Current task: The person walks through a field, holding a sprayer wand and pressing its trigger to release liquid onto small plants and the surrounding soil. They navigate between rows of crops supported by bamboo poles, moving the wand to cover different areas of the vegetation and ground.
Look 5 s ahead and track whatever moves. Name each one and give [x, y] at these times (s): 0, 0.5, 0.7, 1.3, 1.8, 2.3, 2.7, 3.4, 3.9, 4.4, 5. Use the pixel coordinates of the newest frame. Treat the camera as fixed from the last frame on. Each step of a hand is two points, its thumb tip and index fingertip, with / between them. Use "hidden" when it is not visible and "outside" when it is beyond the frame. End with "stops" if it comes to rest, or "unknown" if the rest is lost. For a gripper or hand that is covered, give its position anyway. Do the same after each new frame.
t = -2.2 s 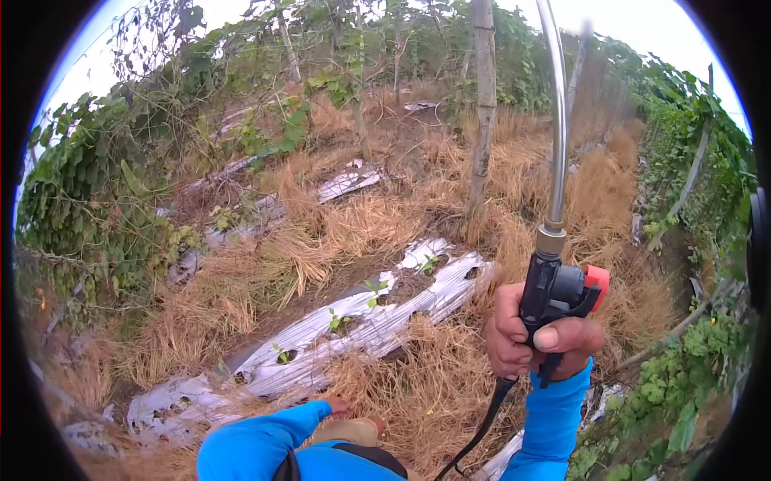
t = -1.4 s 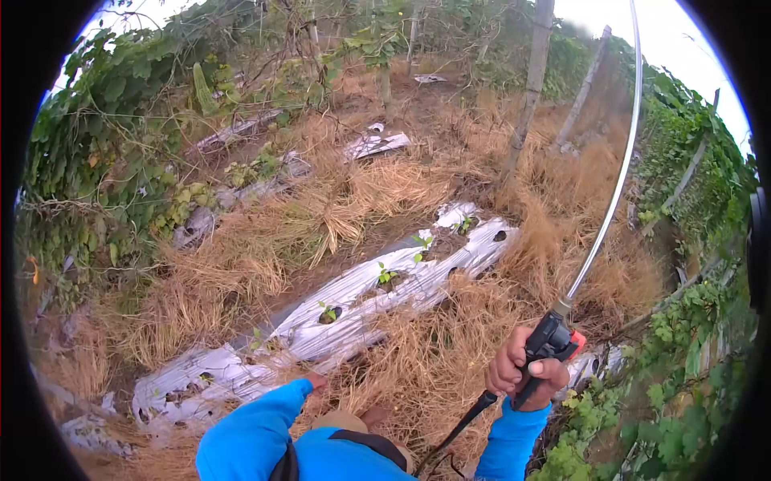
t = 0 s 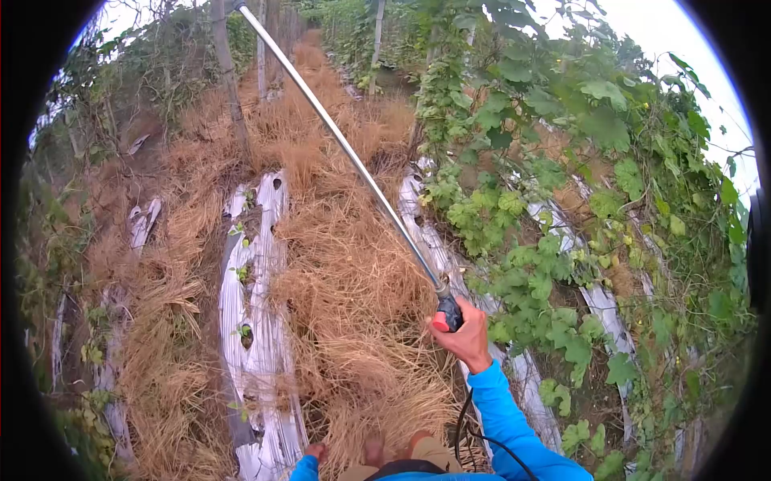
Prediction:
metal sprayer wand with black and red handle: [428, 271] [500, 384] [503, 445] outside outside hidden hidden hidden hidden hidden hidden
left hand: [324, 441]/[327, 446] [322, 471]/[327, 474] outside outside outside outside outside unknown
right hand: [432, 321]/[450, 315] [475, 438]/[491, 431] outside outside outside unknown

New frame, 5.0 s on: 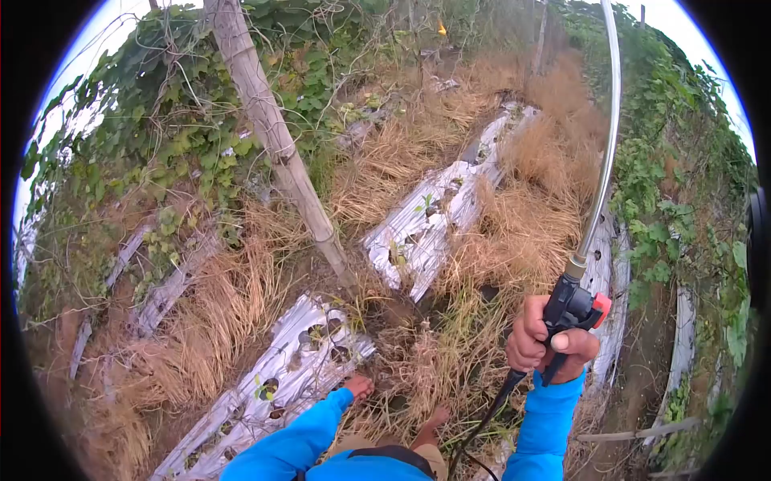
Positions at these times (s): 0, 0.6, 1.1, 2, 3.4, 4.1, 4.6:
metal sprayer wand with black and red handle: [583, 247] outside outside hidden hidden hidden hidden
left hand: [370, 381]/[372, 388] [323, 442]/[325, 445] outside outside outside outside outside
right hand: [562, 340]/[547, 332] outside unknown

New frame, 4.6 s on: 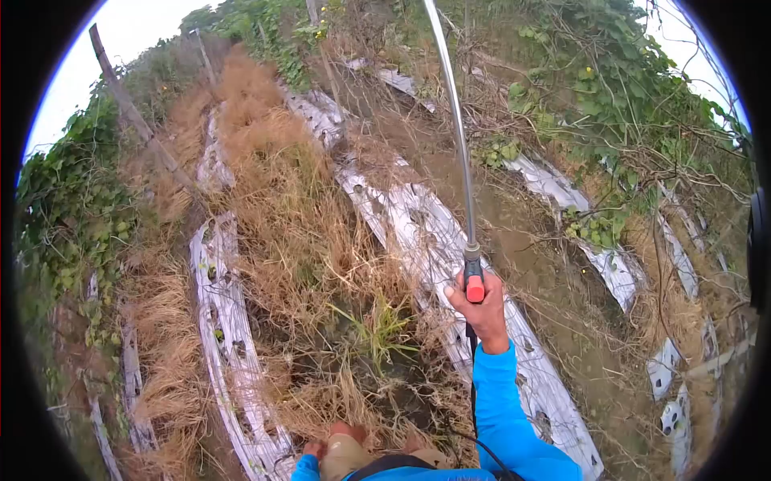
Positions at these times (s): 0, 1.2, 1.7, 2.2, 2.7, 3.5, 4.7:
metal sprayer wand with black and red handle: [471, 228] outside hidden hidden hidden hidden hidden
left hand: [319, 440]/[322, 442] outside outside outside outside unknown

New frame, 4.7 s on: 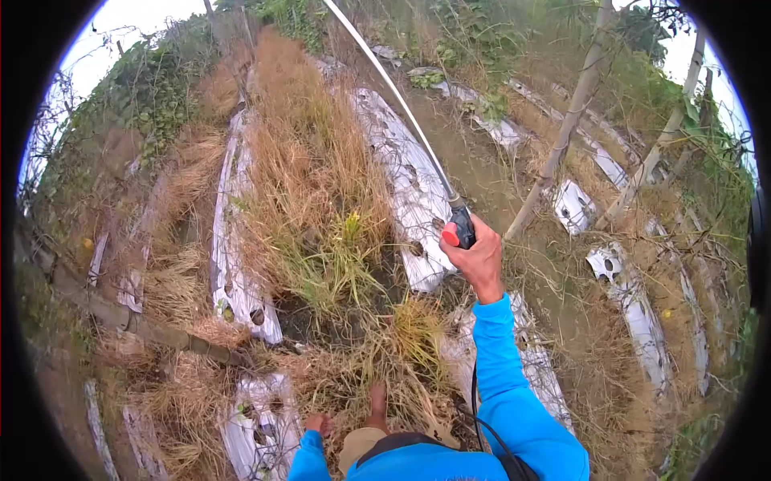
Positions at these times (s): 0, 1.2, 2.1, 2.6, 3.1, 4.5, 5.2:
metal sprayer wand with black and red handle: [446, 183] [578, 466] hidden hidden hidden hidden hidden
left hand: [324, 412]/[328, 418] outside outside outside outside unknown
right hand: [443, 237]/[460, 234] outside unknown

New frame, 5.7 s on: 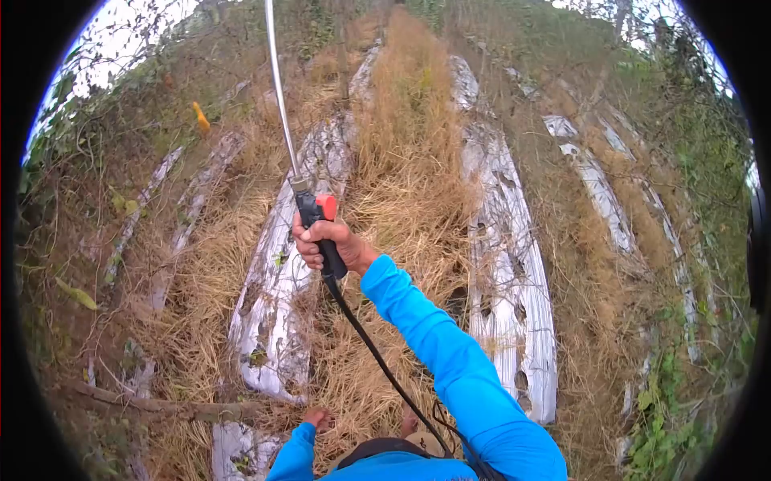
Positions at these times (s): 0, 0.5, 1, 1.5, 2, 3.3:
metal sprayer wand with black and red handle: [294, 162] [432, 216] [565, 355] outside hidden hidden
left hand: [326, 409]/[331, 414] [325, 447]/[327, 452] [334, 462]/[334, 467] outside outside outside
right hand: [306, 232]/[307, 232] [407, 273]/[421, 270] [521, 407]/[530, 400] outside unknown

